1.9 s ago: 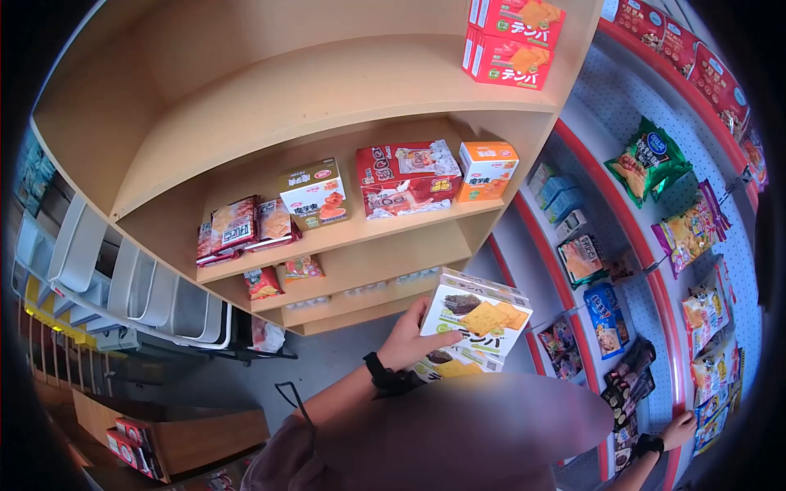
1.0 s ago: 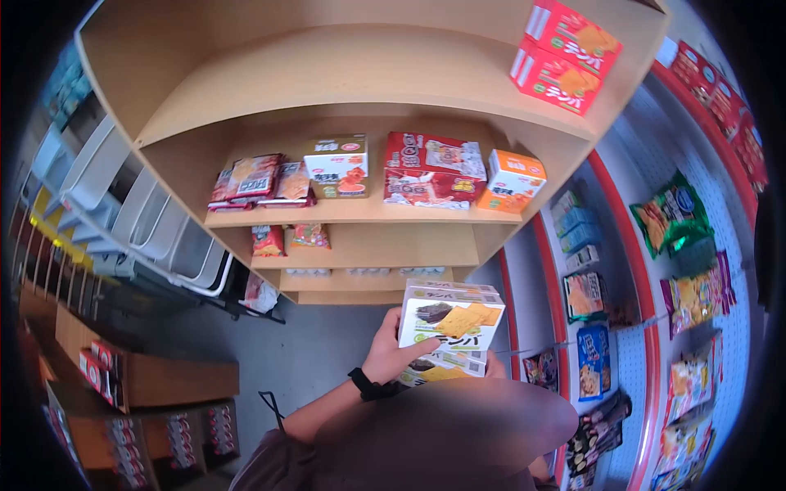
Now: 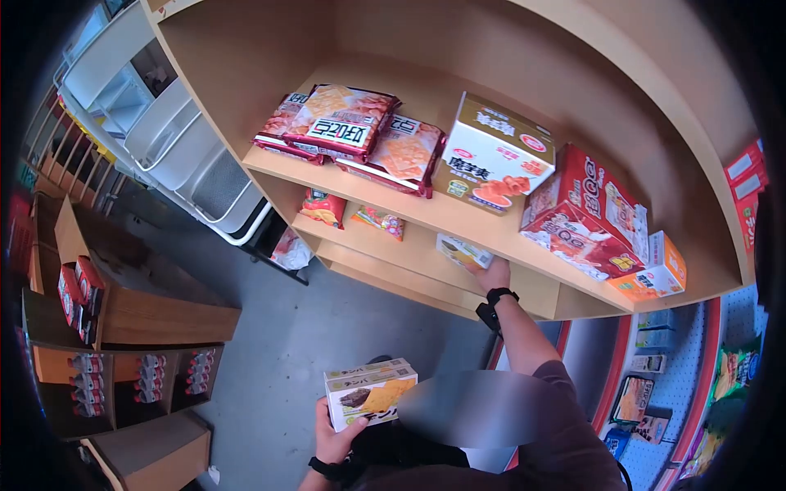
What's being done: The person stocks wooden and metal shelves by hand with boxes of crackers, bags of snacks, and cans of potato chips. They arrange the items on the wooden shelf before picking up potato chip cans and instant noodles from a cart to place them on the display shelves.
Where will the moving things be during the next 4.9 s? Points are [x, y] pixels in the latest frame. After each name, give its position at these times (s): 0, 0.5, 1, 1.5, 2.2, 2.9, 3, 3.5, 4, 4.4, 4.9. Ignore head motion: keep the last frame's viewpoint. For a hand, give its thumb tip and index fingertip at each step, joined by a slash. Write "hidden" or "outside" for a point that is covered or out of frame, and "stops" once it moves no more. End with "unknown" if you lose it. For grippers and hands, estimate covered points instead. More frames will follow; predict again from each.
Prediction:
white cracker boxes: [371, 394] [352, 384] [351, 383] [438, 239] [444, 238] [481, 260] [481, 260] [481, 260] hidden hidden hidden
white cracker boxes: [464, 253] [447, 244] [446, 249] [446, 249] [446, 249] [446, 249] [446, 249] [446, 249] [446, 249] hidden hidden
left hand: [366, 419]/[341, 399] [354, 413]/[330, 393] [367, 415]/[343, 388] [361, 408]/[341, 382] [360, 405]/[345, 385] [395, 381]/[394, 360] [416, 374]/[417, 355] unknown
right hand: [465, 265]/[486, 247] [455, 261]/[473, 240] [378, 404]/[366, 358] [445, 260]/[455, 227] [465, 235]/[474, 207] [497, 404]/[513, 381] [517, 401]/[534, 379] [541, 429]/[554, 416] unknown

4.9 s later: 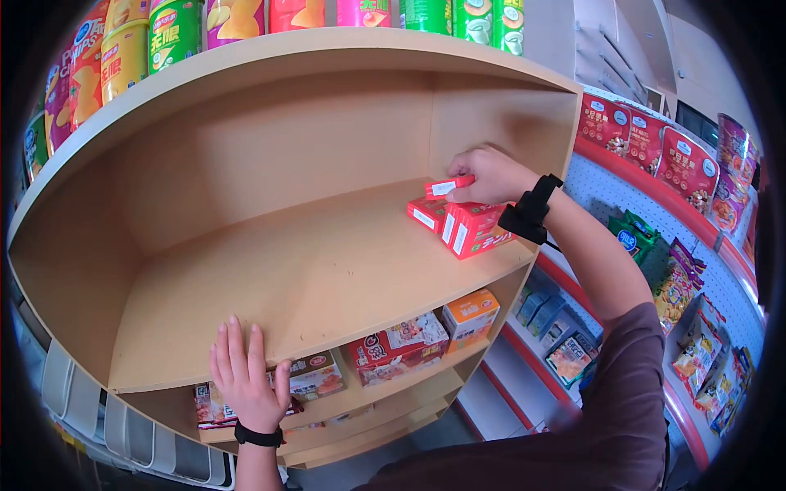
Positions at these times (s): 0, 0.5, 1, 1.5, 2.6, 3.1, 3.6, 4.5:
red cracker box: [459, 185] [452, 197] [447, 207] [475, 244] stops
red cracker box: [427, 212] [427, 212] [427, 212] [427, 212] [427, 212] [427, 212] [427, 212] [449, 181]
pair of red cracker boxes: [478, 228] [478, 228] [478, 228] [481, 224] [341, 230] [335, 237] stops
right hand: [455, 195]/[457, 177] [439, 202]/[444, 185] [430, 190]/[441, 184] [442, 227]/[454, 192] [275, 231]/[295, 213] [397, 151]/[403, 147] [437, 167]/[449, 165] [428, 199]/[410, 158]

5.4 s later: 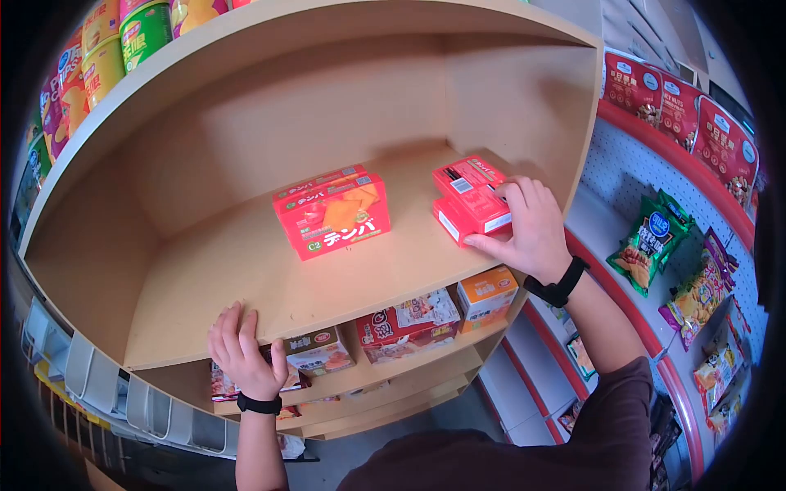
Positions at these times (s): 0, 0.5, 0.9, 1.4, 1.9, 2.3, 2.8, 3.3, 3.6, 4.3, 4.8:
red cracker box: [476, 193] [481, 197] [481, 198] [482, 197] [532, 275] [482, 384] [502, 449] [516, 488] [553, 484] [607, 456] [586, 448]
left hand: [279, 338]/[250, 312] [279, 338]/[250, 313] [278, 338]/[251, 312] [280, 337]/[251, 313] [279, 338]/[251, 314] [405, 416]/[402, 385] [447, 475]/[452, 452] outside/[484, 489] outside outside/[620, 456] [572, 485]/[585, 464]
right hand: [478, 236]/[502, 194] [508, 235]/[508, 218] [512, 234]/[507, 216] [500, 234]/[500, 213] [572, 312]/[577, 277] [539, 396]/[522, 363] [554, 445]/[540, 417] [564, 481]/[551, 455] [597, 467]/[581, 442] [627, 429]/[610, 412] [601, 451]/[604, 420]

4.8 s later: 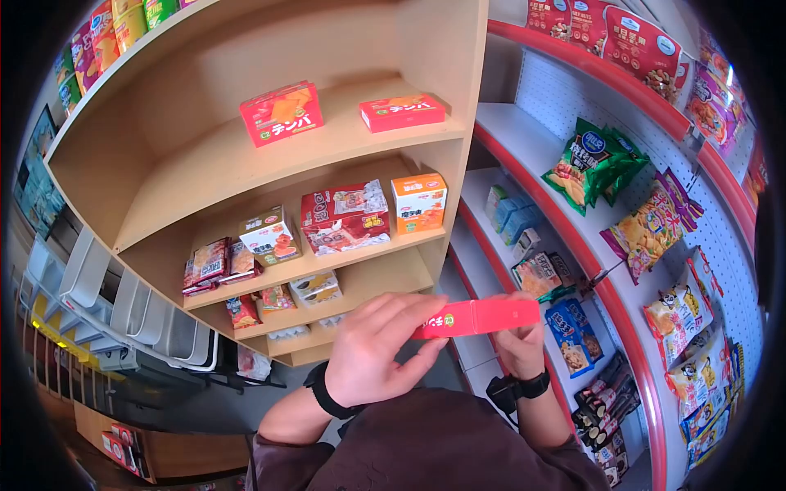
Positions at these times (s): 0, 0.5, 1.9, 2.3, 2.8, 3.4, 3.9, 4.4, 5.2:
red cracker box: [473, 318] [474, 331] [472, 333] [472, 338] [473, 328] [443, 315] [441, 294] [397, 299] [413, 312]
left hand: [439, 340]/[441, 302] [421, 339]/[420, 307] [422, 350]/[407, 326] [421, 356]/[401, 335] [417, 347]/[405, 333] [413, 362]/[401, 270] [420, 342]/[365, 248] [402, 311]/[414, 283] [366, 304]/[410, 272]
right hand: [499, 335]/[506, 302] [499, 350]/[520, 320] [498, 348]/[512, 310] [495, 350]/[510, 312] [491, 355]/[508, 300] [465, 366]/[497, 296] [487, 310]/[508, 269] [413, 361]/[432, 310] [433, 368]/[446, 295]

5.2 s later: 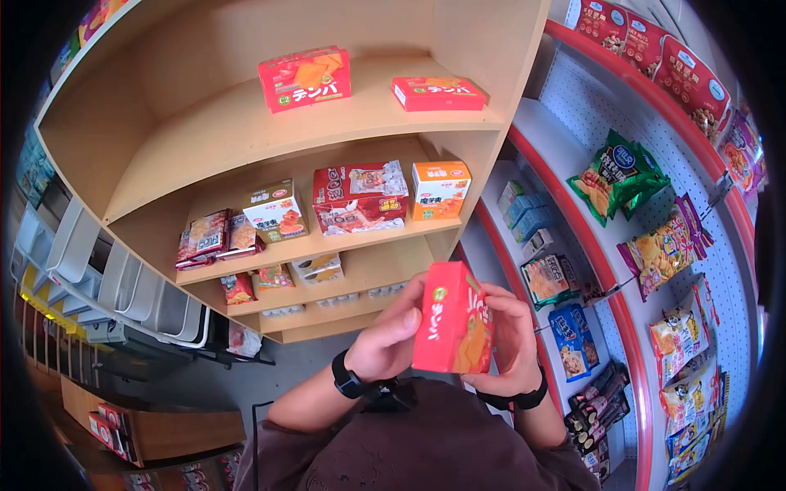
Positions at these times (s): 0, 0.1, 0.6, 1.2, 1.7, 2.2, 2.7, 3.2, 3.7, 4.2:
red cracker box: [453, 319] [453, 325] [462, 330] [468, 306] [459, 303] [463, 291] [464, 291] [466, 286] [463, 291] [461, 294]
left hand: [413, 313]/[451, 273] [414, 313]/[452, 277] [422, 339]/[455, 277] [440, 348]/[439, 261] [448, 320]/[422, 242] [474, 354]/[453, 255] [459, 351]/[465, 264] [455, 350]/[454, 258] [450, 350]/[471, 276] [447, 353]/[470, 284]
right hand: [463, 376]/[488, 302] [464, 378]/[489, 305] [477, 376]/[492, 309] [482, 369]/[496, 296] [469, 330]/[463, 290] [468, 315]/[469, 271] [468, 316]/[469, 269] [478, 306]/[469, 268] [471, 313]/[467, 272] [465, 318]/[462, 277]

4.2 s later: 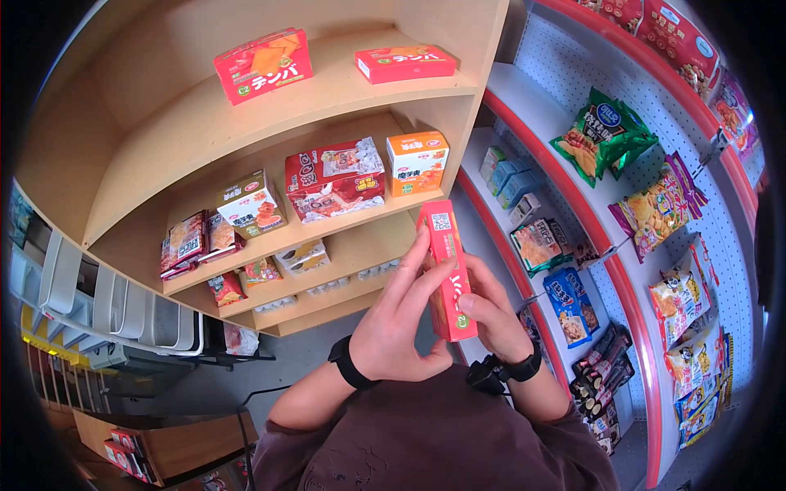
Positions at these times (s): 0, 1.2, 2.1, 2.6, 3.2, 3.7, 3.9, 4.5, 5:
red cracker box: [447, 271] [460, 259] [395, 251] [422, 243] [407, 270] [384, 266] [336, 262] [270, 256] [236, 165]
left hand: [439, 336]/[455, 261] [474, 342]/[458, 251] [347, 231]/[408, 220] [344, 240]/[388, 224] [336, 241]/[391, 231] [313, 244]/[367, 231] [263, 252]/[293, 217] [217, 254]/[233, 214] [210, 201]/[181, 148]
right hand: [454, 298]/[447, 252] [514, 288]/[449, 256] [431, 346]/[450, 249] [447, 283]/[462, 238] [417, 306]/[429, 257] [398, 303]/[404, 254] [385, 307]/[385, 254] [332, 269]/[297, 243] [283, 182]/[303, 119]

